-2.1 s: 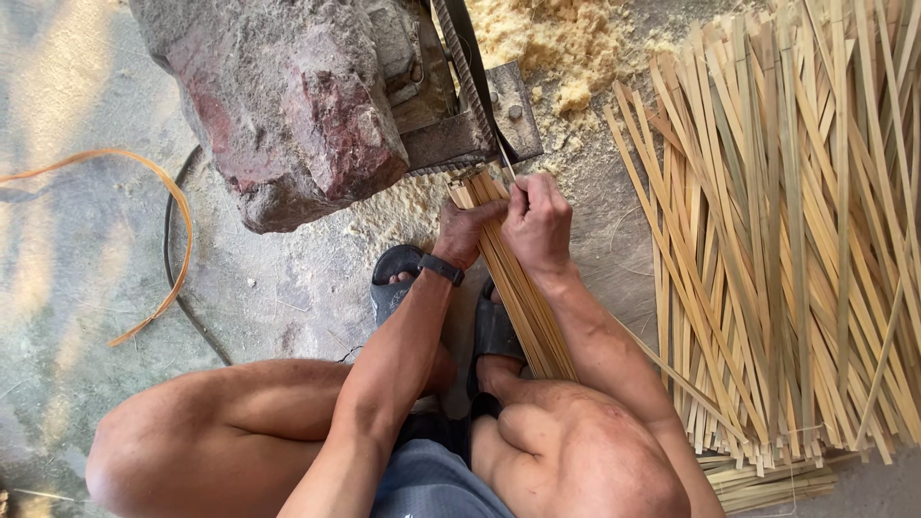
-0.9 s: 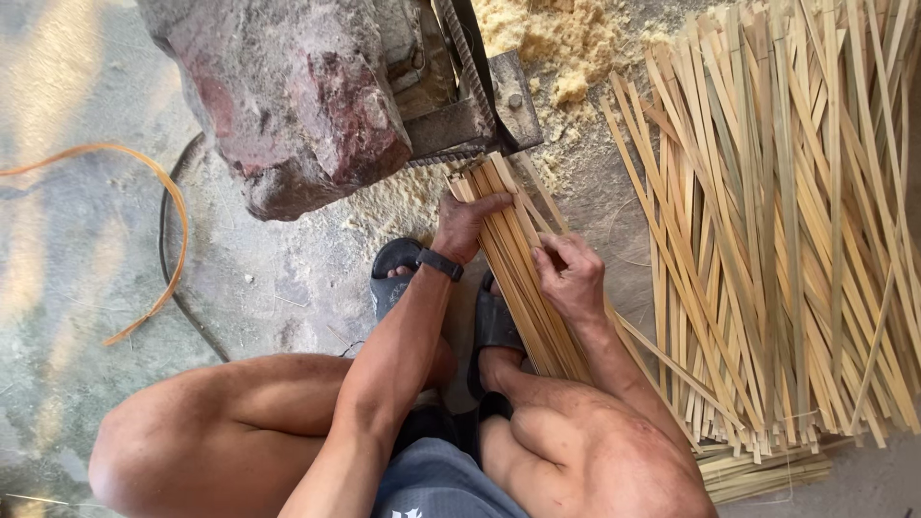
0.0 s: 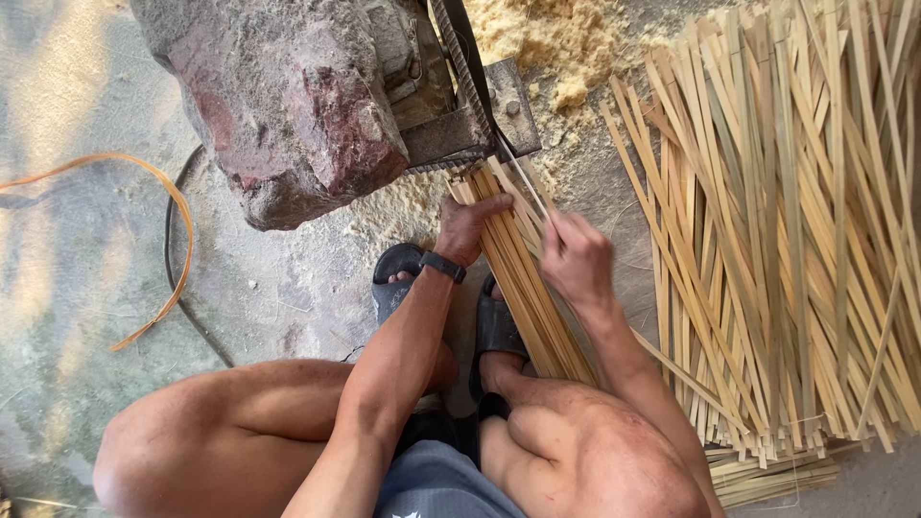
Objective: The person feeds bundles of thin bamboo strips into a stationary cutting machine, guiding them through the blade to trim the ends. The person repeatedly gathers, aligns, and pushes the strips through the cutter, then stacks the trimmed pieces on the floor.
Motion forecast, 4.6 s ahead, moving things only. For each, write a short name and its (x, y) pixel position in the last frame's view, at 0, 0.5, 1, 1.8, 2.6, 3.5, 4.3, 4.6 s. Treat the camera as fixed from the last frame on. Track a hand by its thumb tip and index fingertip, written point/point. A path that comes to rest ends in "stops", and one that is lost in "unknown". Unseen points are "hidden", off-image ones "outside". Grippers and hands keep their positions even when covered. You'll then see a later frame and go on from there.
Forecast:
single bamboo strip: (561, 240) (536, 215) (554, 252) (556, 255) (558, 247) (555, 242) (539, 225) (534, 218)
right hand: (545, 224)/(547, 217) (518, 185)/(520, 174) (539, 235)/(541, 223) (537, 241)/(539, 216) (540, 239)/(539, 226) (538, 222)/(541, 208) (525, 202)/(528, 194) (518, 190)/(521, 187)

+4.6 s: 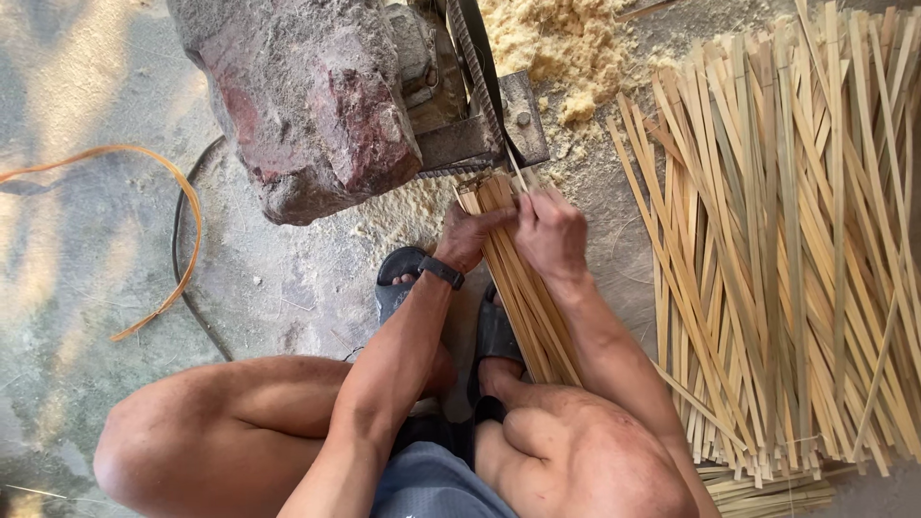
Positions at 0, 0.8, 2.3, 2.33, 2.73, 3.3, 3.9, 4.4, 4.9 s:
single bamboo strip: (540, 224) (563, 277) (571, 269) (566, 264) (533, 219) (562, 270) (536, 213) (565, 254) (566, 244)
right hand: (525, 197)/(528, 194) (543, 256)/(551, 240) (551, 252)/(556, 238) (550, 249)/(554, 234) (520, 190)/(521, 183) (545, 256)/(550, 245) (520, 180)/(520, 181) (548, 236)/(550, 228) (553, 220)/(554, 207)

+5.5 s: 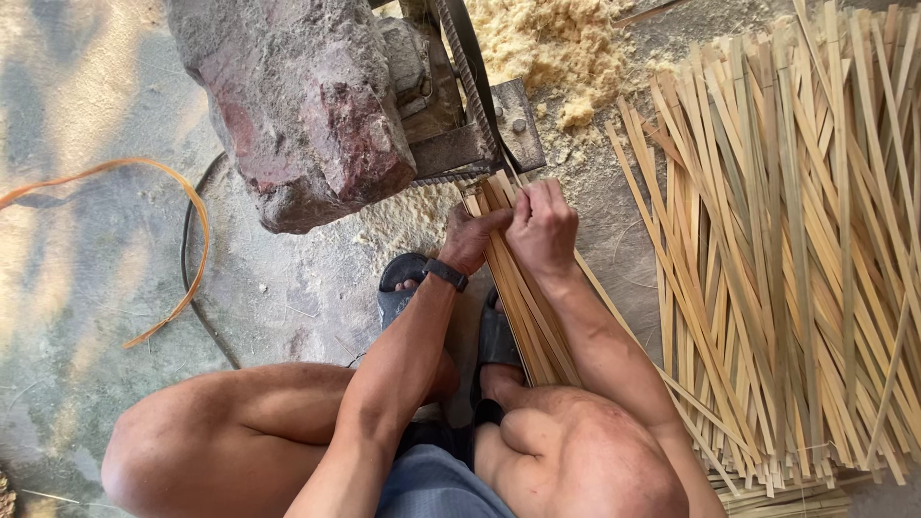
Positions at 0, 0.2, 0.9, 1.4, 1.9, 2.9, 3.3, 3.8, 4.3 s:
single bamboo strip: (535, 223) (546, 237) (541, 233) (543, 236) (555, 274) (561, 266) (529, 221) (554, 260) (561, 258)
right hand: (519, 191)/(520, 193) (536, 211)/(537, 213) (528, 207)/(529, 196) (528, 213)/(530, 196) (547, 251)/(551, 241) (541, 249)/(546, 235) (512, 184)/(510, 190) (542, 238)/(543, 223) (546, 231)/(551, 215)

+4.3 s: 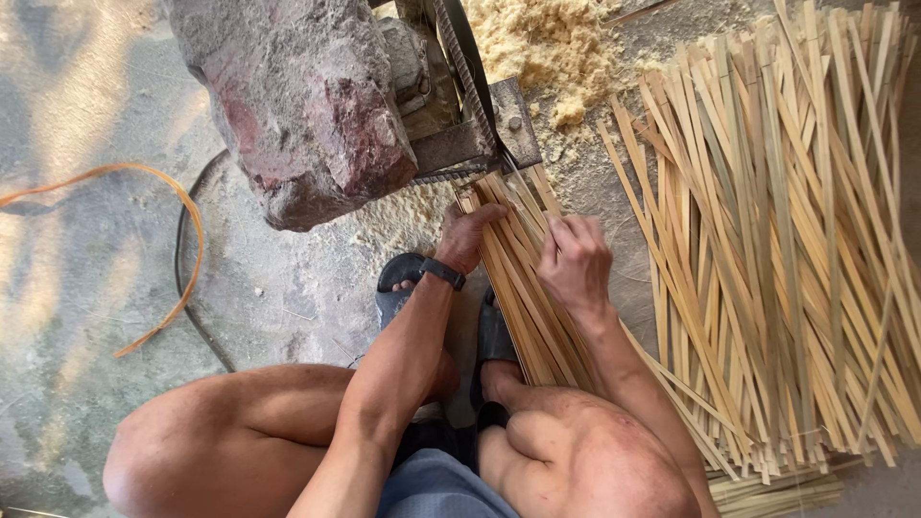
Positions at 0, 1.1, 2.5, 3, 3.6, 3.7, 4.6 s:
single bamboo strip: (561, 252) (551, 241) (556, 269) (542, 235) (569, 267) (578, 266) (562, 268)
left hand: (500, 207)/(496, 202) (509, 213)/(511, 202) (509, 211)/(505, 202) (502, 208)/(479, 204) (506, 209)/(508, 197) (505, 205)/(503, 206) (515, 210)/(514, 201)
right hand: (546, 226)/(550, 211) (540, 218)/(541, 210) (539, 258)/(543, 241) (526, 209)/(528, 198) (553, 244)/(552, 231) (568, 246)/(569, 229) (547, 252)/(554, 234)

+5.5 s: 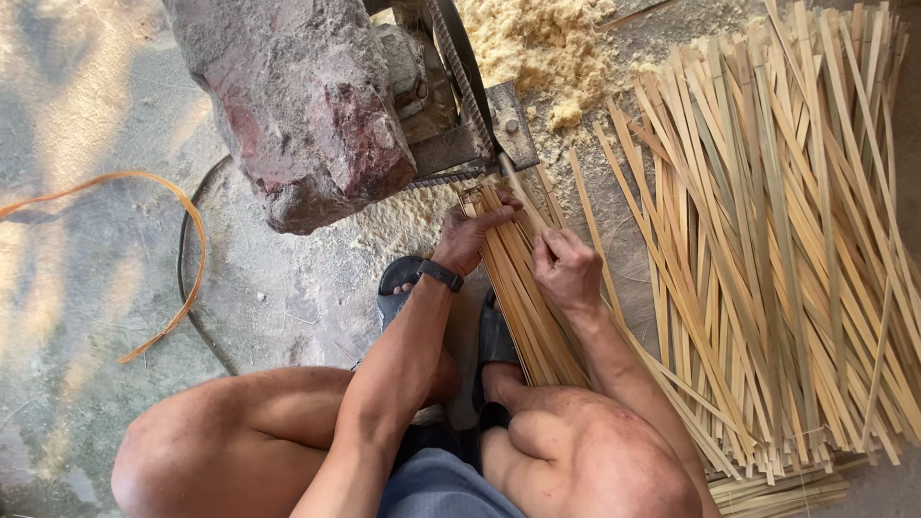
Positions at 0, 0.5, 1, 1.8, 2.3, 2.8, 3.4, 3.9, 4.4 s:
single bamboo strip: (554, 255) (561, 249) (534, 233) (525, 225) (554, 265) (536, 234) (528, 225) (547, 276) (530, 229)
left hand: (505, 209)/(508, 197) (504, 204)/(499, 208) (504, 218)/(506, 206) (503, 219)/(499, 223) (506, 210)/(503, 208) (504, 211)/(504, 211) (503, 216)/(501, 196) (507, 214)/(508, 211) (502, 207)/(504, 200)
right hand: (541, 239)/(544, 227) (544, 231)/(551, 213) (523, 213)/(523, 205) (511, 199)/(514, 195) (538, 254)/(540, 242) (525, 209)/(526, 202) (512, 197)/(513, 192) (531, 260)/(533, 251) (515, 205)/(519, 198)

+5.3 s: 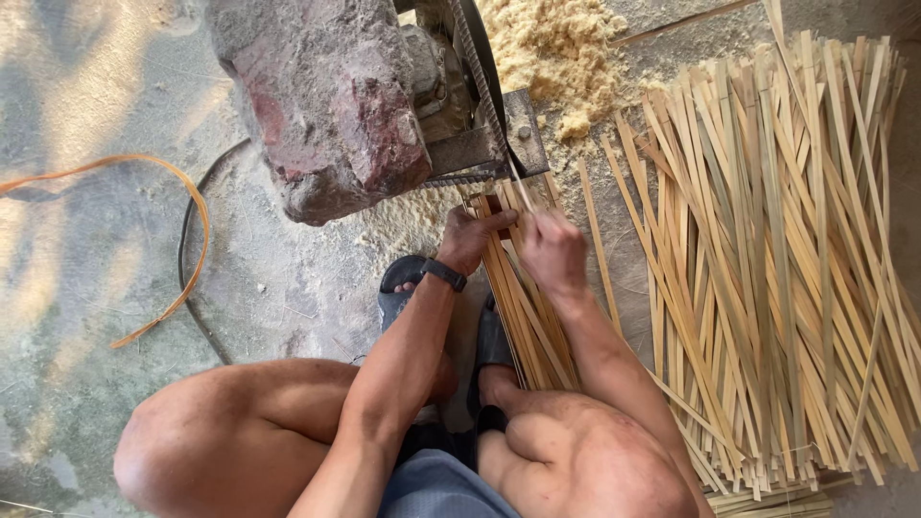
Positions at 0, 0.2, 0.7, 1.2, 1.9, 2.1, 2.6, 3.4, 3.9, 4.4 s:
single bamboo strip: (543, 240) (560, 276) (554, 252) (569, 260) (538, 227) (557, 258) (548, 259) (538, 216) (571, 273) (552, 248)
right hand: (531, 218)/(535, 211) (542, 261)/(550, 250) (538, 230)/(541, 220) (553, 239)/(552, 235) (526, 202)/(526, 202) (543, 238)/(547, 229) (535, 241)/(538, 229) (523, 192)/(526, 198) (558, 257)/(559, 243) (546, 226)/(547, 213)

